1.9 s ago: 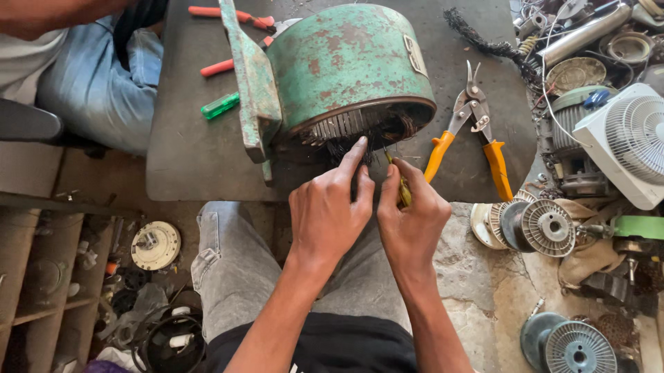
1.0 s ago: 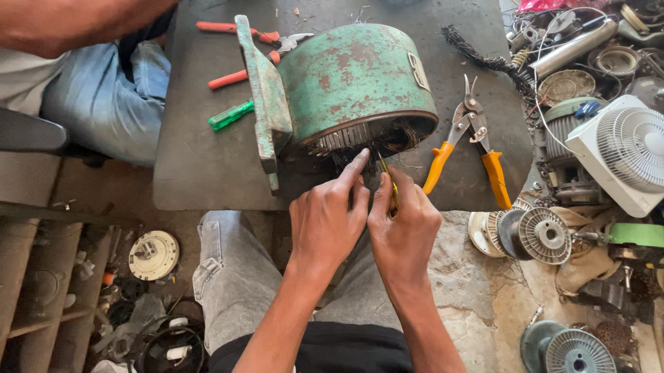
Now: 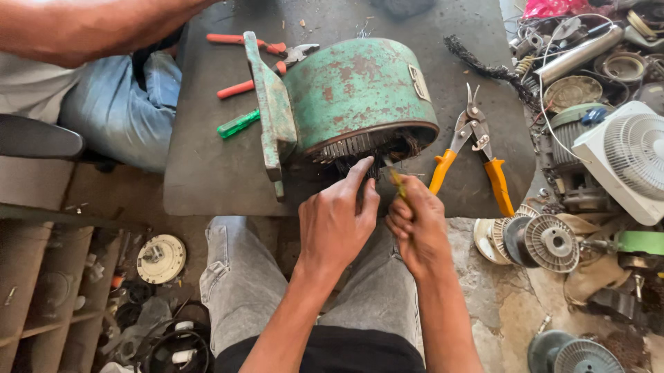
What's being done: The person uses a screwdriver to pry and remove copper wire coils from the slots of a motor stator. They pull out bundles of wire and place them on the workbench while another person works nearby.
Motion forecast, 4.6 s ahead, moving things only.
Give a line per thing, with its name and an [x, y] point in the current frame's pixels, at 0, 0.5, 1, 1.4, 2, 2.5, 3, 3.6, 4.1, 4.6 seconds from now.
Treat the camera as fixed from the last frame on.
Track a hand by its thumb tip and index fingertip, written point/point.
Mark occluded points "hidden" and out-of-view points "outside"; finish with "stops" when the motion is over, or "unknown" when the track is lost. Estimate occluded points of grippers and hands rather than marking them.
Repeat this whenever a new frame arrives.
small yellow-handled screwdriver: [396, 179] [404, 186] [396, 177] [396, 184] [400, 181] [395, 180] [390, 178] [402, 190] [390, 178] [388, 209]
left hand: [371, 182]/[368, 156] [370, 186]/[372, 158] [369, 193]/[373, 157] [367, 193]/[370, 159] [366, 197]/[369, 159] [364, 198]/[369, 159] [363, 199]/[368, 160] [366, 195]/[365, 163] [361, 200]/[360, 168] [385, 174]/[369, 159]
right hand: [412, 182]/[394, 179] [405, 185]/[400, 178] [405, 182]/[395, 177] [412, 180]/[393, 179] [404, 191]/[402, 182] [398, 187]/[394, 180] [397, 187]/[389, 180] [403, 193]/[402, 186] [394, 180]/[387, 179] [400, 223]/[391, 215]

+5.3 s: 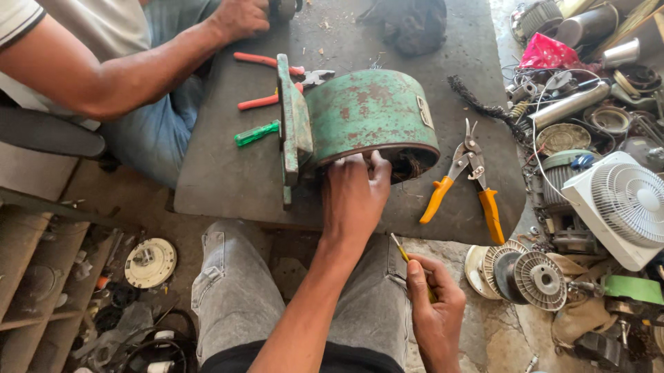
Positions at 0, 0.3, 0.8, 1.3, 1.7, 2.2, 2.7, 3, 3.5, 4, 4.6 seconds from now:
small yellow-handled screwdriver: [408, 260] [403, 260] [401, 257] [407, 253] [409, 252] [398, 246] [418, 214] [407, 201] [416, 201] [406, 211] [416, 217]
left hand: [379, 155]/[370, 163] [378, 156]/[373, 158] [369, 152]/[369, 150] [369, 150]/[362, 147] [375, 138]/[365, 127] [387, 135]/[382, 118] [379, 196]/[375, 171] [382, 197]/[371, 171] [385, 201]/[370, 171] [378, 199]/[377, 172] [392, 199]/[382, 190]
right hand: [413, 268]/[408, 260] [406, 267]/[402, 260] [406, 264]/[402, 257] [411, 259]/[407, 253] [412, 254]/[407, 251] [400, 247]/[397, 242] [406, 205]/[416, 207] [393, 187]/[397, 196] [395, 188]/[419, 192] [404, 194]/[421, 197] [402, 225]/[402, 213]

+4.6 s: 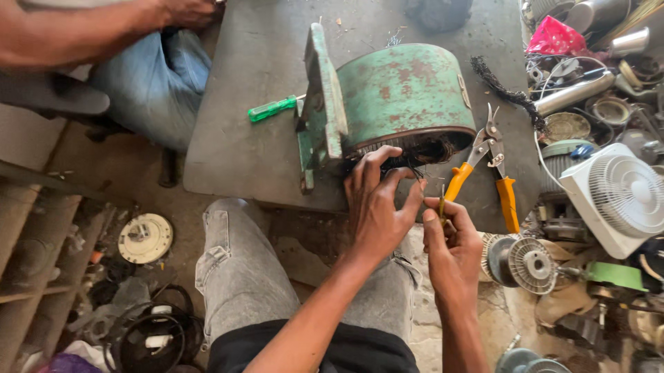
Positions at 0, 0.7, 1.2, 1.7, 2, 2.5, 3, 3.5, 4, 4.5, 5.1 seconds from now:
small yellow-handled screwdriver: [442, 207] [437, 214] [428, 199] [442, 202] [439, 189] [434, 189] [459, 217] [435, 204] [435, 199] [433, 201] [425, 203]
left hand: [422, 188]/[411, 178] [405, 187]/[405, 176] [403, 188]/[407, 174] [408, 186]/[409, 175] [406, 185]/[408, 174] [408, 193]/[410, 174] [409, 190]/[400, 170] [398, 179]/[401, 171] stops
right hand: [427, 215]/[426, 203] [422, 215]/[429, 199] [410, 184]/[416, 175] [431, 192]/[426, 189] [423, 183]/[416, 185] [419, 175]/[421, 183] [442, 200]/[445, 199] [420, 191]/[422, 177] [426, 186]/[431, 176] [425, 187]/[433, 176] [417, 191]/[422, 181]

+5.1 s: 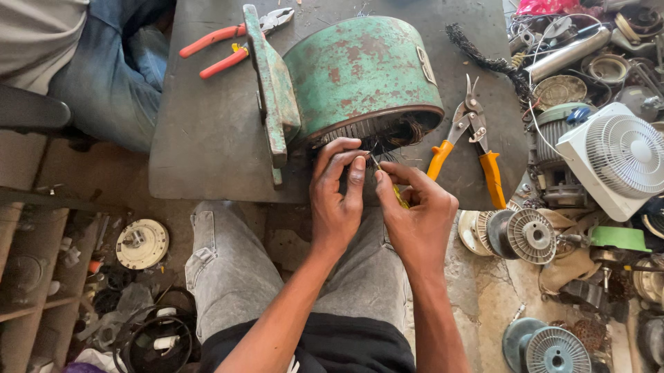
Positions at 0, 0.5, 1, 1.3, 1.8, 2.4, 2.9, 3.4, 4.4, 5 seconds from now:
small yellow-handled screwdriver: [392, 186] [394, 186] [389, 175] [426, 169] [397, 152] [383, 159] [360, 138] [393, 231] [405, 165] [398, 172]
left hand: [361, 161]/[365, 157] [362, 162]/[365, 159] [367, 172]/[363, 162] [371, 175]/[367, 163] [382, 183]/[370, 168] [377, 178]/[371, 163] [377, 179]/[367, 149] [361, 171]/[355, 153] [371, 134]/[369, 119] [379, 125]/[371, 135]
right hand: [382, 175]/[387, 163] [385, 175]/[389, 161] [379, 157]/[389, 146] [386, 158]/[409, 150] [384, 136]/[392, 153] [372, 155]/[378, 150] [360, 147]/[366, 128] [380, 205]/[382, 205] [395, 158]/[401, 163] [392, 164]/[395, 168]

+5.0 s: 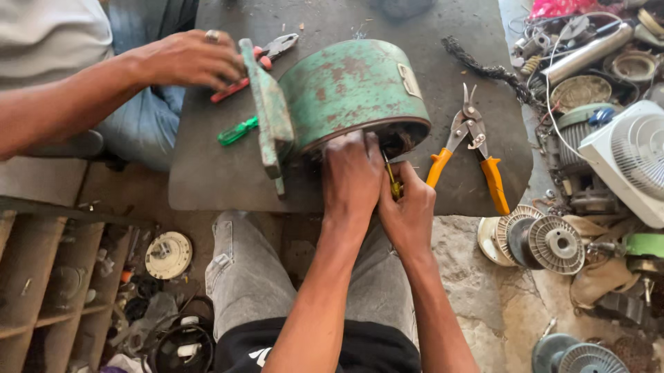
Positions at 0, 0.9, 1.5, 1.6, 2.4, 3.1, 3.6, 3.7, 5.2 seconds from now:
small yellow-handled screwdriver: [391, 177] [391, 181] [392, 179] [395, 177] [410, 213] [402, 224] [393, 184] [394, 182] [416, 188]
left hand: [371, 134]/[366, 143] [356, 123]/[341, 109] [352, 108]/[346, 100] [359, 129]/[355, 118] [363, 134]/[358, 135] [371, 114]/[358, 101] [348, 167]/[343, 135] [344, 171]/[339, 143] [381, 168]/[370, 167]
right hand: [384, 169]/[389, 173] [383, 173]/[389, 170] [383, 173]/[388, 167] [382, 169]/[386, 170] [394, 202]/[389, 195] [386, 216]/[383, 211] [373, 176]/[386, 166] [372, 175]/[387, 164] [396, 177]/[399, 174]

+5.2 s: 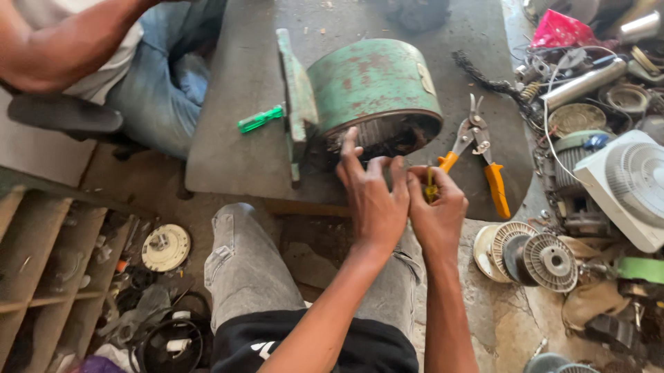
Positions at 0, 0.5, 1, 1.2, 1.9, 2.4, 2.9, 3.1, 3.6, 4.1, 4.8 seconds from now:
small yellow-handled screwdriver: [430, 185] [428, 197] [423, 199] [422, 198] [422, 203] [424, 204] [419, 203] [422, 203] [417, 199] [412, 203] [399, 192]
left hand: [400, 162]/[387, 162] [387, 174]/[380, 150] [383, 181]/[383, 155] [390, 176]/[384, 154] [382, 178]/[382, 149] [391, 175]/[381, 155] [392, 176]/[382, 156] [388, 169]/[384, 158] [378, 138]/[379, 128] [381, 125]/[390, 151] [384, 137]/[381, 130]
right hand: [411, 174]/[414, 172] [410, 182]/[412, 179] [403, 188]/[406, 183] [403, 188]/[406, 185] [403, 192]/[405, 189] [406, 191]/[406, 188] [404, 192]/[404, 187] [404, 191]/[405, 188] [402, 184]/[406, 173] [398, 191]/[400, 179] [393, 183]/[398, 165]

